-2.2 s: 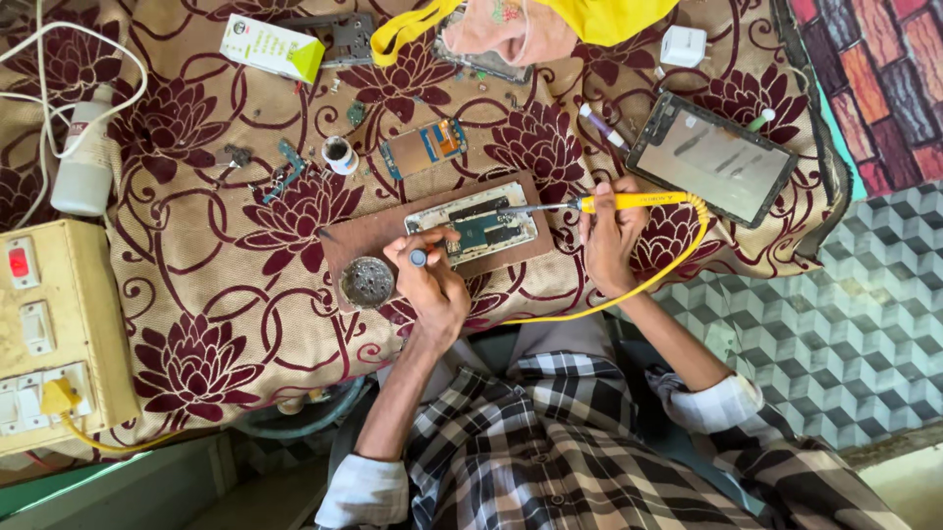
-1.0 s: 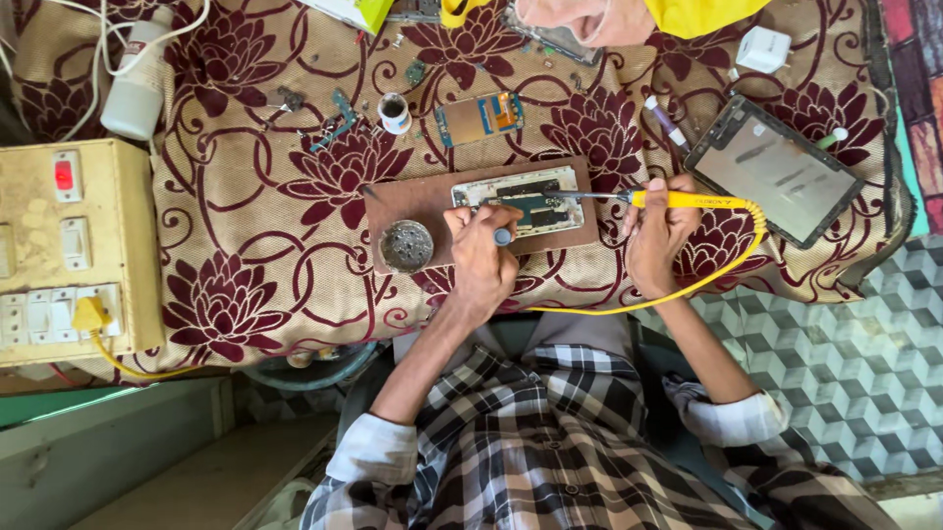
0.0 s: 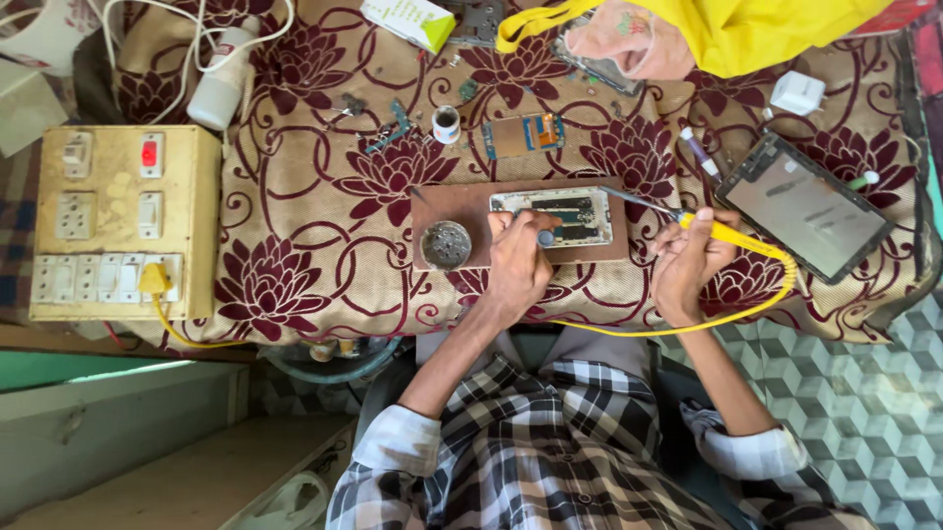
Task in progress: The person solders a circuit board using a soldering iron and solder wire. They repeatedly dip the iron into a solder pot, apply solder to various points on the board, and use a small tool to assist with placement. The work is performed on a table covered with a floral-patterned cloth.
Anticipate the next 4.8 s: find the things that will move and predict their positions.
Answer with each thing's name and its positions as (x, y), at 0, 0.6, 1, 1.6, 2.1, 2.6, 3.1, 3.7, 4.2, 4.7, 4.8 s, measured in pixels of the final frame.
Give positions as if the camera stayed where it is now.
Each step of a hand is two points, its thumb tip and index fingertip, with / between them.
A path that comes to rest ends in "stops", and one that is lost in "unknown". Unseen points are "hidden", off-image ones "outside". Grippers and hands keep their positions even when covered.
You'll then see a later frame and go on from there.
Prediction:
yellow soldering iron: (698, 225) (706, 229) (689, 243) (694, 236) (725, 275) (464, 316) (482, 293) (460, 280) (470, 277) stops
small screwdriver with blue-grey cap: (544, 236) (524, 225) (519, 231) (523, 231) (535, 229) (553, 228) (557, 230) (561, 233) stops
left hand: (532, 242)/(549, 223) (522, 234)/(537, 221) (516, 229)/(533, 217) (518, 239)/(534, 223) (524, 242)/(543, 217) (533, 235)/(556, 215) (540, 240)/(558, 218) (544, 232)/(557, 219) (548, 230)/(556, 220) (546, 240)/(554, 223) (546, 243)/(555, 225)
right hand: (706, 209)/(701, 213) (708, 220)/(698, 226) (697, 224)/(693, 236) (702, 224)/(690, 233) (729, 281)/(724, 266) (445, 310)/(461, 295) (461, 283)/(477, 272) (442, 274)/(459, 259) (449, 273)/(466, 261) stops

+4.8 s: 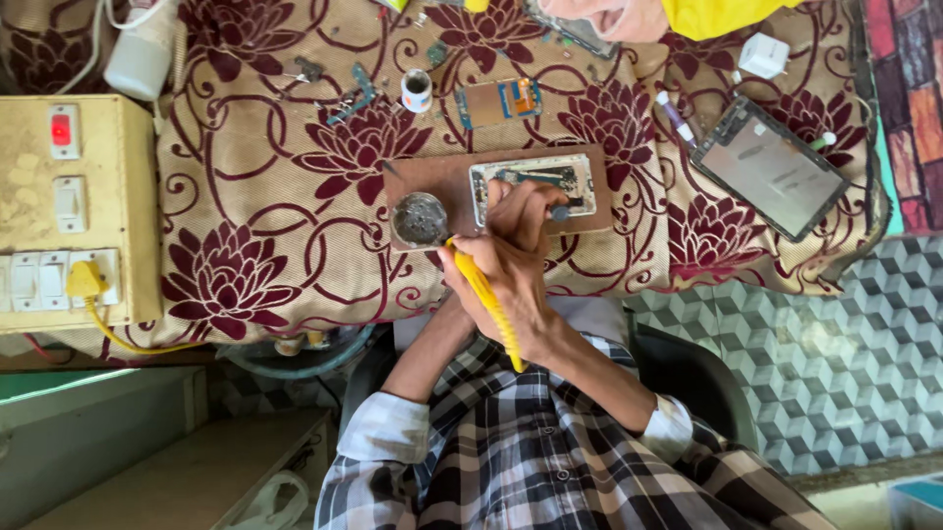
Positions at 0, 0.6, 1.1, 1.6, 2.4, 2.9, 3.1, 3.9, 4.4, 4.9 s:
yellow soldering iron: (464, 264) (751, 174) (686, 195) (665, 196) (676, 201) (673, 196) (674, 195) (679, 194) (670, 197) (656, 196)
small screwdriver with blue-grey cap: (557, 211) (539, 208) (521, 206) (518, 209) (524, 213) (485, 204) (476, 210) (490, 210) (497, 209) (489, 217)
left hand: (534, 221)/(544, 201) (524, 220)/(545, 196) (514, 217)/(532, 195) (514, 216)/(532, 199) (517, 214)/(535, 199) (496, 201)/(502, 201) (487, 201)/(493, 193) (492, 216)/(506, 197) (498, 225)/(507, 201) (489, 224)/(501, 213)
right hand: (445, 258)/(462, 250) (776, 176)/(746, 159) (701, 179)/(684, 189) (669, 182)/(665, 191) (680, 184)/(674, 199) (677, 180)/(671, 196) (680, 180)/(672, 193) (693, 180)/(681, 189) (677, 183)/(669, 192) (657, 185)/(650, 195)

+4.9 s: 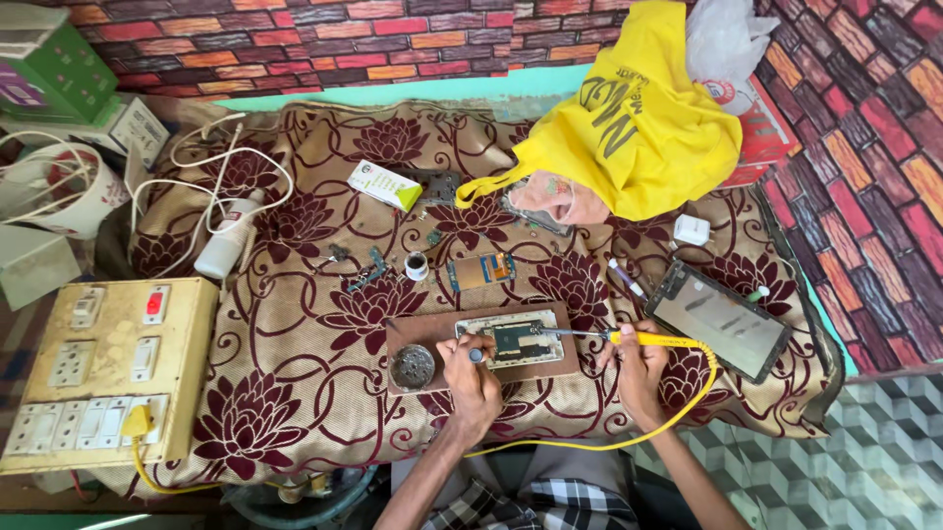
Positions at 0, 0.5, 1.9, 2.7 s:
yellow soldering iron: (626, 337) (629, 335) (647, 343) (643, 368)
small screwdriver with blue-grey cap: (476, 353) (480, 353) (487, 363) (509, 350)
left hand: (477, 360)/(485, 350) (479, 358)/(489, 350) (486, 362)/(496, 356) (501, 367)/(511, 341)
right hand: (625, 328)/(621, 336) (627, 326)/(623, 335) (651, 334)/(643, 335) (646, 368)/(645, 360)

